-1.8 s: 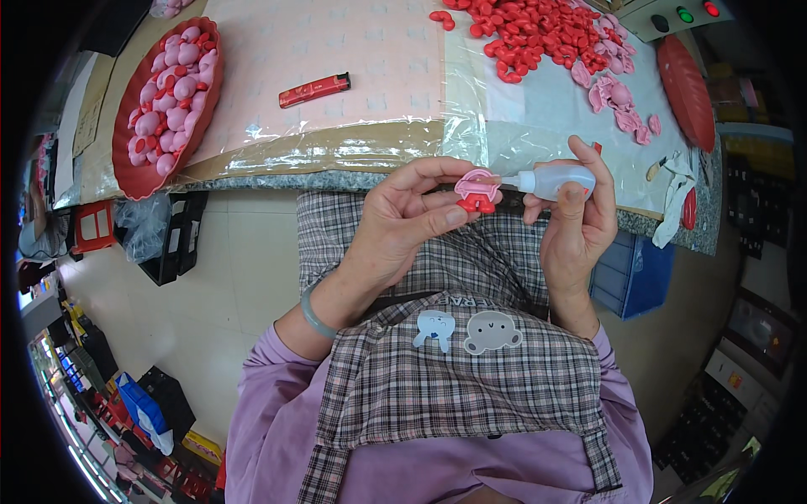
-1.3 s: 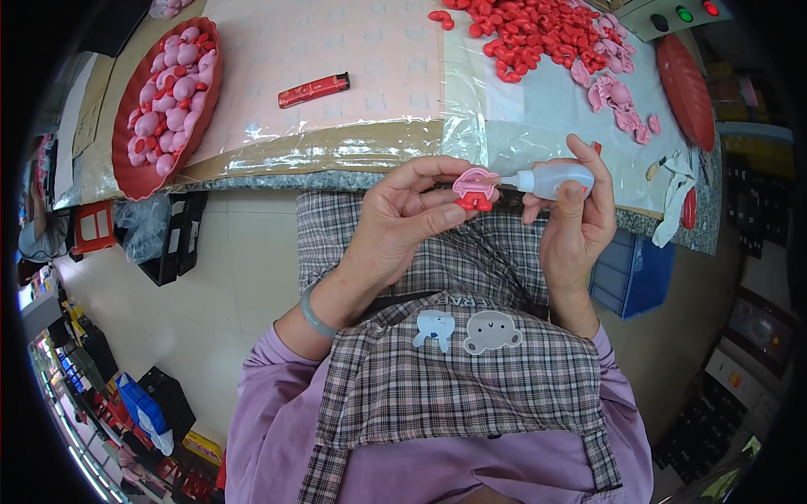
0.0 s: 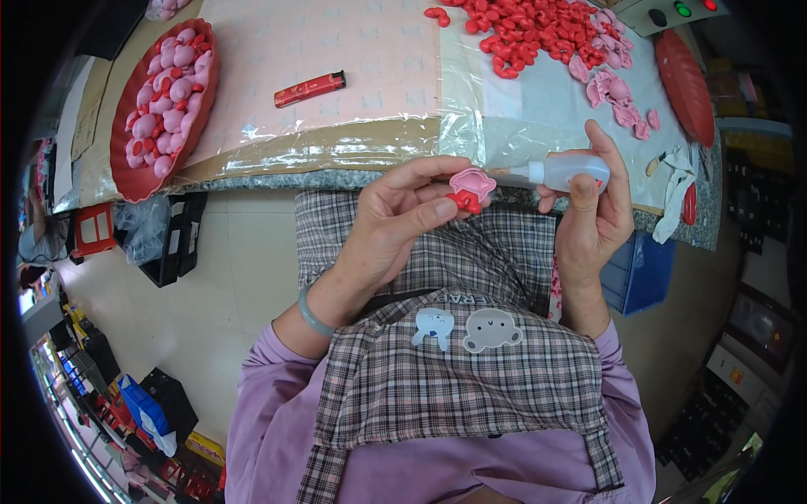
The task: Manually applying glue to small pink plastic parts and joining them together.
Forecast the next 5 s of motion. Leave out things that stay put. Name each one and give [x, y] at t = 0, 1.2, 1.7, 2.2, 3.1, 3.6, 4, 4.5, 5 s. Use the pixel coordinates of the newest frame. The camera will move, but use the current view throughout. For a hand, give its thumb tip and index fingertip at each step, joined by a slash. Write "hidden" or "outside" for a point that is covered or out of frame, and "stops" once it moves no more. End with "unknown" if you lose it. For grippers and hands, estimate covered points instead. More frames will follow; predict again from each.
pink plastic shell with red feet: [470, 190] [469, 187] [465, 183] [461, 179] [458, 175] stops
right hand: [587, 173]/[589, 124] [583, 186]/[592, 135] [579, 193]/[595, 141] [573, 195]/[594, 143] [598, 179]/[604, 133] [594, 176]/[599, 130] unknown

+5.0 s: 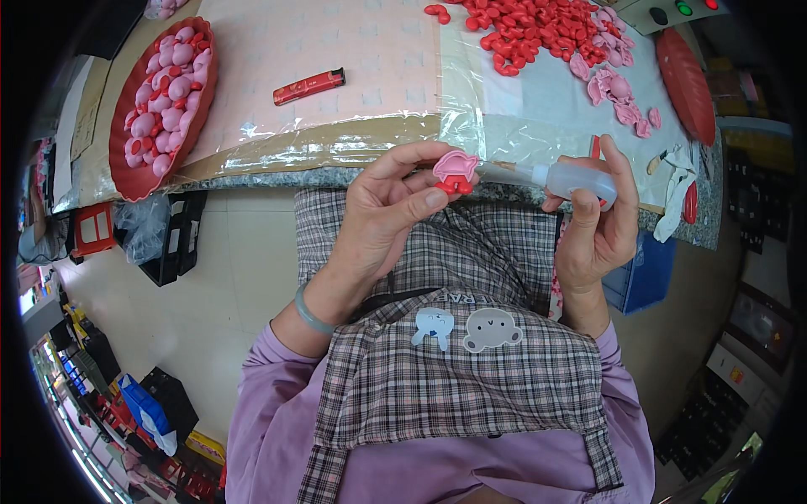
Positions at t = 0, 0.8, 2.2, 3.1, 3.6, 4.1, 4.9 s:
translucent glue bottle: [575, 183] [571, 186] [567, 189] [565, 188] [567, 190] [556, 197] [572, 189]
right hand: [584, 188]/[603, 136] [579, 193]/[599, 140] [574, 193]/[592, 140] [573, 192]/[588, 138] [581, 199]/[590, 140] [558, 206]/[579, 148] [587, 194]/[595, 136]

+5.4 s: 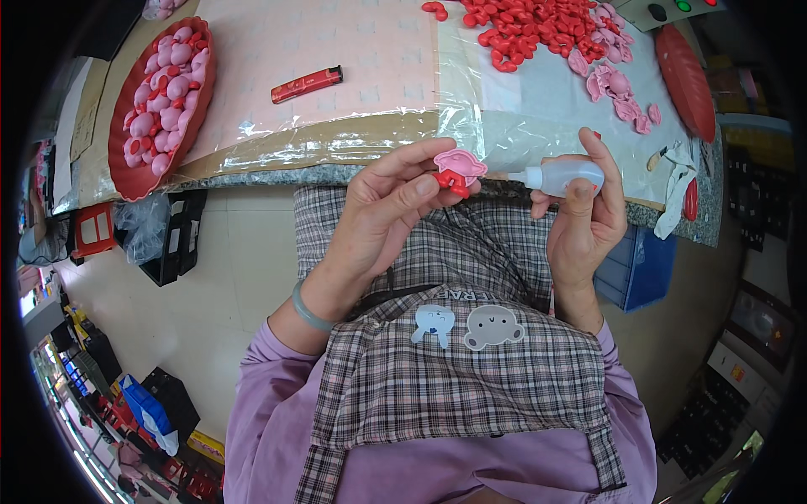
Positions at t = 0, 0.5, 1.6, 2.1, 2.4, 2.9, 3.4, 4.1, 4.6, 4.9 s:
pink plastic shell with red feet: [458, 171] hidden hidden [452, 172] [452, 172] [456, 175] [457, 180] [451, 175] [463, 190] [463, 194]
translucent glue bottle: [564, 178] hidden [567, 176] [568, 175] [573, 172] [575, 170] [570, 169] [574, 152] [541, 91] [535, 92]

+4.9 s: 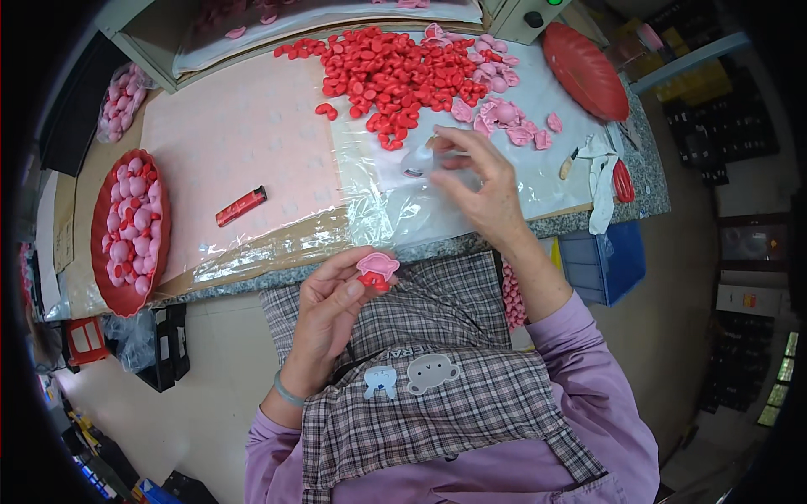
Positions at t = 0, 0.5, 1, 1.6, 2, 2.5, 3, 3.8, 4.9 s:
pink plastic shell with red feet: [377, 271] [379, 271] [385, 274] [389, 265] [396, 280] [404, 287] [405, 286] [390, 264] [403, 275]
pink domed plastic half shell: hidden hidden [474, 156] [473, 174] [417, 273] [415, 277] [414, 276] [393, 253] [397, 264]
left hand: [359, 283]/[370, 246] [361, 281]/[372, 246] [369, 286]/[381, 247] [373, 276]/[383, 238] [385, 281]/[390, 247] [394, 292]/[397, 259] [397, 294]/[398, 259] [379, 271]/[380, 244] [388, 272]/[380, 234]
right hand: [435, 174]/[436, 137] [486, 138]/[497, 132] [495, 151]/[497, 143] [479, 190]/[475, 163] [429, 286]/[416, 256] [429, 288]/[415, 264] [429, 288]/[414, 263] [405, 279]/[386, 236] [404, 266]/[392, 244]

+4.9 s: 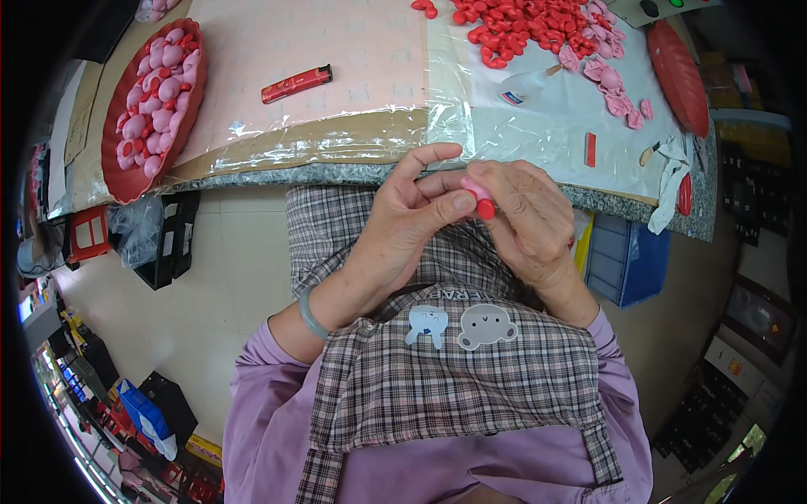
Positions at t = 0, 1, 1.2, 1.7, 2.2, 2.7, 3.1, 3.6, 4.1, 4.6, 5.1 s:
pink plastic shell with red feet: [480, 204] [497, 198] [509, 189] [502, 179] [501, 181] [497, 183] [497, 199] [509, 204] [482, 189] [473, 192] [469, 192]
pink domed plastic half shell: [477, 190] [502, 188] [508, 179] [501, 171] [501, 173] [498, 174] [494, 186] [499, 196] [482, 195] [474, 197] [470, 197]
left hand: [467, 195]/[461, 151] [469, 196]/[475, 177] [478, 192]/[484, 181] [473, 184]/[478, 179] [471, 186]/[477, 180] [470, 186]/[473, 180] [469, 199]/[474, 186] [484, 206]/[480, 159] [482, 214]/[490, 167] [473, 213]/[481, 176] [470, 211]/[476, 177]
right hand: [482, 194]/[483, 164] [506, 223]/[487, 167] [532, 207]/[492, 162] [538, 184]/[490, 153] [537, 181]/[491, 153] [528, 186]/[491, 154] [489, 212]/[500, 168] [481, 222]/[502, 175] [495, 208]/[507, 178] [495, 203]/[505, 191] [497, 202]/[501, 193]

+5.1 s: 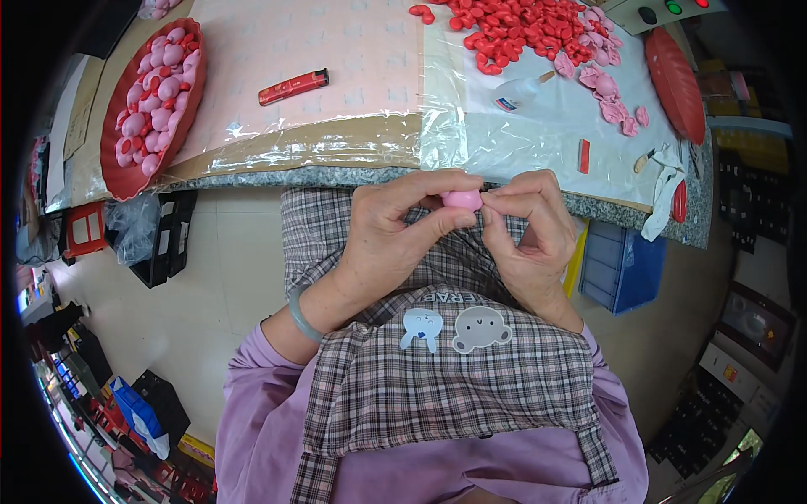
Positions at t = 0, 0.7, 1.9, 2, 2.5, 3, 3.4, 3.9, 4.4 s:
pink plastic shell with red feet: [462, 197] [464, 194] [470, 200] [470, 200] [470, 196] [469, 203] [472, 211] [472, 211] [464, 206]
pink domed plastic half shell: [462, 202] [464, 198] [471, 203] [471, 204] [472, 201] [477, 208] [478, 217] [480, 219] hidden
left hand: [462, 216]/[468, 182] [462, 213]/[468, 177] [465, 218]/[475, 183] [465, 218]/[475, 183] [470, 219]/[475, 174] [472, 215]/[455, 176] [465, 214]/[447, 186] [466, 216]/[456, 184] [474, 217]/[462, 173]
right hand: [489, 207]/[493, 199] [491, 203]/[494, 194] [489, 207]/[498, 201] [490, 208]/[498, 201] [492, 206]/[500, 197] [470, 218]/[473, 177] [463, 223]/[475, 183] [463, 220]/[477, 188] [469, 209]/[472, 187]

